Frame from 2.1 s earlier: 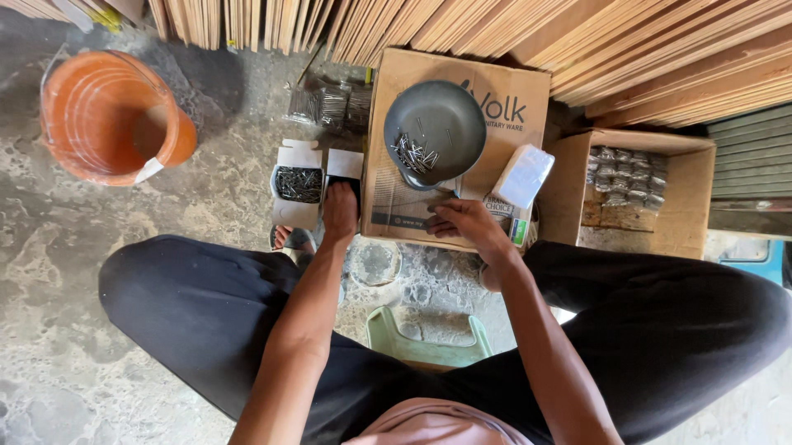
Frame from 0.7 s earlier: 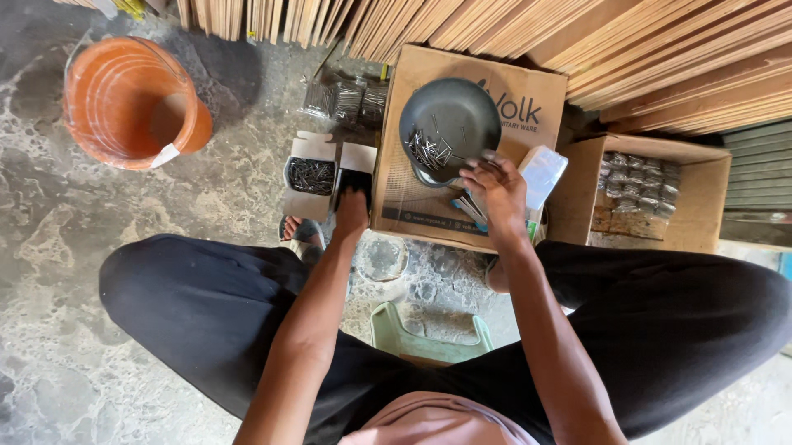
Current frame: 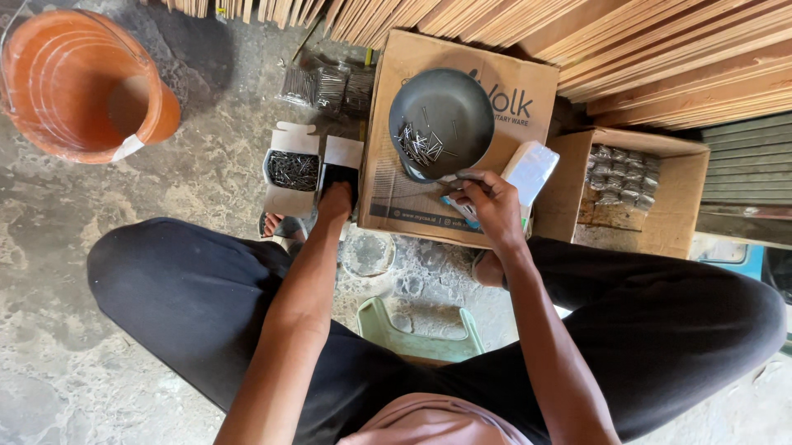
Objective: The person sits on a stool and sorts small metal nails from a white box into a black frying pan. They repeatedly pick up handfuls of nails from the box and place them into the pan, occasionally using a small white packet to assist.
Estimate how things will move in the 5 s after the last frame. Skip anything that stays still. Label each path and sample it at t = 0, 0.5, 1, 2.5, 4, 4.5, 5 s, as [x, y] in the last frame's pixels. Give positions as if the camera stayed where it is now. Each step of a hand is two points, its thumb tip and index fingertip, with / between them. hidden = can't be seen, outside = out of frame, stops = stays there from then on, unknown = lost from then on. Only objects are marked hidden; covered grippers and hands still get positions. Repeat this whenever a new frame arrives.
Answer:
bunch of small metal nails: [468, 180] [473, 179] [474, 177] [511, 211] [544, 183] [542, 182] [467, 198]
left hand: [342, 197]/[347, 199] [338, 194]/[345, 198] [360, 169]/[349, 151] [489, 245]/[500, 235] [504, 219]/[527, 194] [496, 221]/[521, 197] [373, 192]/[370, 197]
right hand: [465, 183]/[459, 173] [467, 181]/[461, 172] [471, 176]/[464, 167] [506, 212]/[508, 205] [537, 178]/[537, 176] [537, 180]/[541, 181] [463, 197]/[468, 197]

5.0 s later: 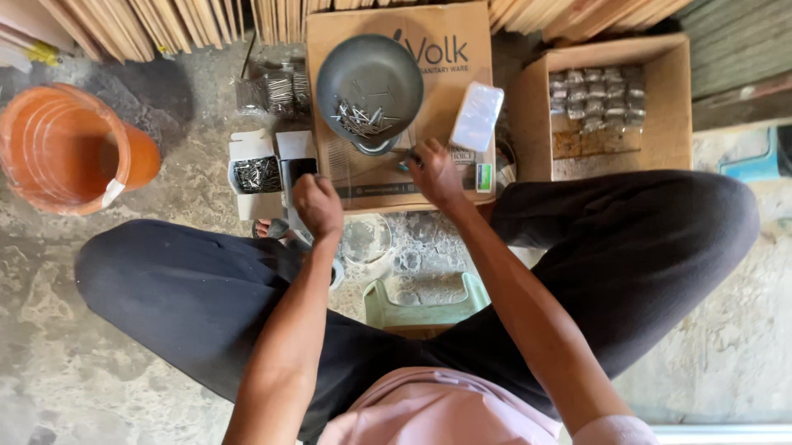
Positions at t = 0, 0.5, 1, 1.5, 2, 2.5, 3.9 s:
bunch of small metal nails: [411, 158] [370, 197] [361, 185] [362, 185] [347, 184] [349, 147] [355, 168]
left hand: [326, 177]/[325, 183] [327, 190]/[325, 177] [320, 186]/[327, 187] [320, 186]/[326, 185] [302, 162]/[297, 156] [324, 133]/[327, 144] [312, 192]/[321, 195]
right hand: [407, 159]/[411, 158] [365, 203]/[365, 202] [354, 192]/[356, 190] [356, 190]/[354, 187] [335, 188]/[342, 185] [345, 145]/[343, 145] [349, 173]/[343, 163]

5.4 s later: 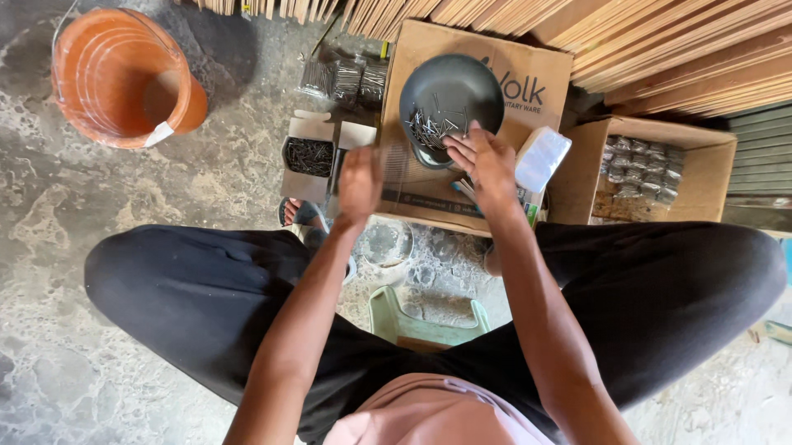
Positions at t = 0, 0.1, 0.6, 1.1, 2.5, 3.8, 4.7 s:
bunch of small metal nails: [471, 138] [475, 142] [484, 147] [440, 172] [431, 170] [423, 174] [423, 177]
left hand: [377, 158]/[379, 158] [361, 170]/[362, 170] [357, 188]/[359, 183] [356, 182]/[361, 187] [406, 149]/[413, 133] [355, 184]/[360, 188] [354, 179]/[358, 184]
right hand: [470, 122]/[462, 131] [477, 123]/[472, 133] [476, 145]/[476, 138] [437, 172]/[433, 165] [427, 156]/[419, 163] [420, 176]/[417, 167] [418, 183]/[414, 174]

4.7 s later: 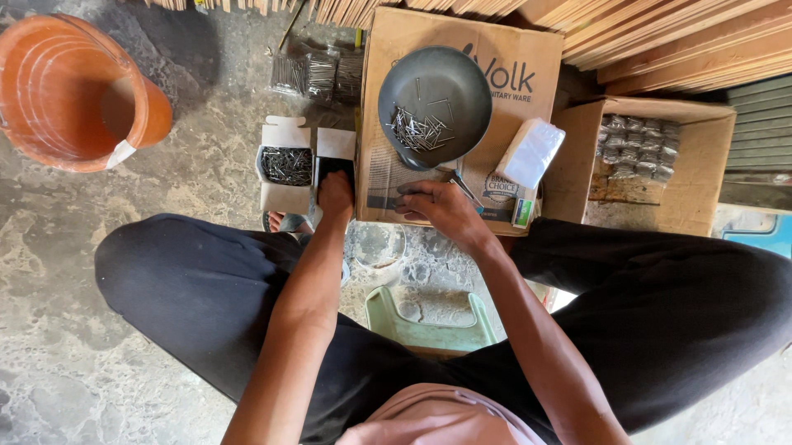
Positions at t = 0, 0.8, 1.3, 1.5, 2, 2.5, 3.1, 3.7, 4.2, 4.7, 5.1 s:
bunch of small metal nails: [410, 193] [406, 192] [418, 172] [437, 171] [474, 153] [475, 156] [416, 186] stops
left hand: [338, 184]/[343, 188] [344, 187]/[342, 174] [402, 186]/[412, 167] [425, 184]/[433, 169] [342, 186]/[343, 183] stops
right hand: [405, 201]/[399, 189] [399, 203]/[398, 190] [416, 163]/[400, 176] [433, 163]/[428, 167] [461, 147]/[462, 139] [464, 156]/[462, 146] [412, 189]/[405, 178] [409, 192]/[403, 182] [409, 192]/[404, 182] [409, 197]/[403, 184] [410, 202]/[403, 185]

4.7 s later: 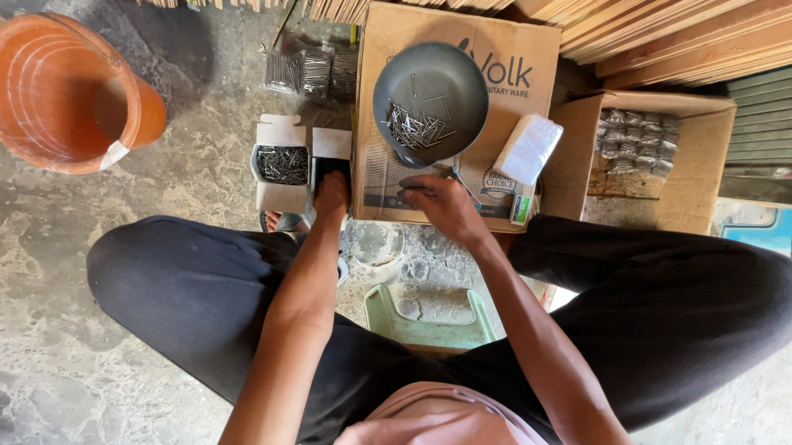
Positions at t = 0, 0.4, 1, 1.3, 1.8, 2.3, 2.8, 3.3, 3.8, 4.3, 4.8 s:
bunch of small metal nails: [411, 189] [410, 190] [414, 193] [414, 193] [404, 184] [436, 149] [437, 175] [431, 214] [440, 221] [442, 215] [494, 196]
left hand: [335, 183]/[340, 185] [339, 183]/[344, 184] [336, 184]/[342, 184] [337, 183]/[342, 184] [365, 179]/[369, 180] [371, 173]/[372, 168] [335, 184]/[332, 168] [340, 194]/[342, 186] [337, 192]/[339, 183] [334, 159]/[332, 148] [472, 159]/[467, 158]
right hand: [406, 196]/[400, 183] [408, 202]/[400, 185] [404, 199]/[400, 182] [406, 201]/[401, 185] [396, 174]/[388, 182] [447, 139]/[436, 139] [426, 188]/[422, 169] [423, 219]/[414, 209] [436, 225]/[426, 215] [437, 221]/[429, 211] [486, 201]/[482, 192]

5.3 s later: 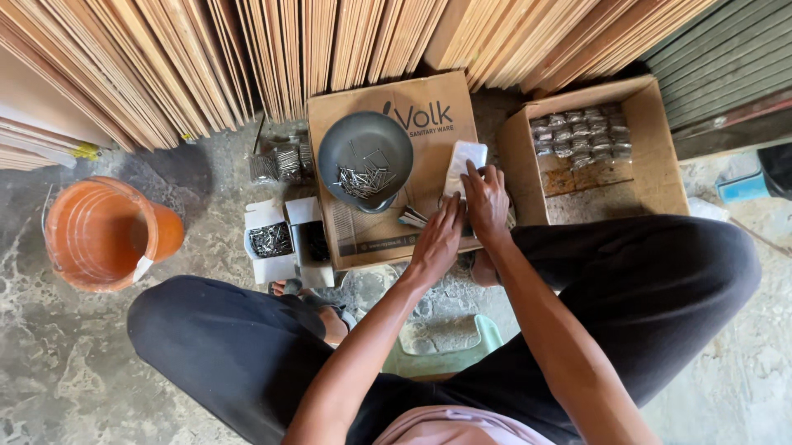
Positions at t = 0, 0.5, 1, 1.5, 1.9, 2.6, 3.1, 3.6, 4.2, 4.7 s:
bunch of small metal nails: [471, 172] [477, 174] [504, 169] [471, 191] [456, 200] [431, 216] [410, 230] [406, 228] [399, 214] [399, 216]
small clear plastic bag: hidden hidden hidden [447, 194] [431, 211] [395, 233] [393, 228] [388, 237] [383, 221] [384, 225]
left hand: [448, 237]/[464, 206] [456, 219]/[464, 192] [468, 206]/[464, 190] [444, 200]/[441, 201] [422, 215]/[418, 215] [382, 236]/[386, 232] [389, 240]/[393, 239] [369, 237]/[377, 232] [374, 227]/[375, 230] [376, 228]/[376, 232]
right hand: [465, 177]/[468, 162] [466, 170]/[471, 168] [495, 160]/[497, 162] [463, 192]/[465, 182] [440, 209]/[446, 197] [456, 206]/[479, 199] [399, 243]/[397, 239] [396, 236]/[395, 233] [388, 221]/[385, 209] [388, 225]/[386, 219]

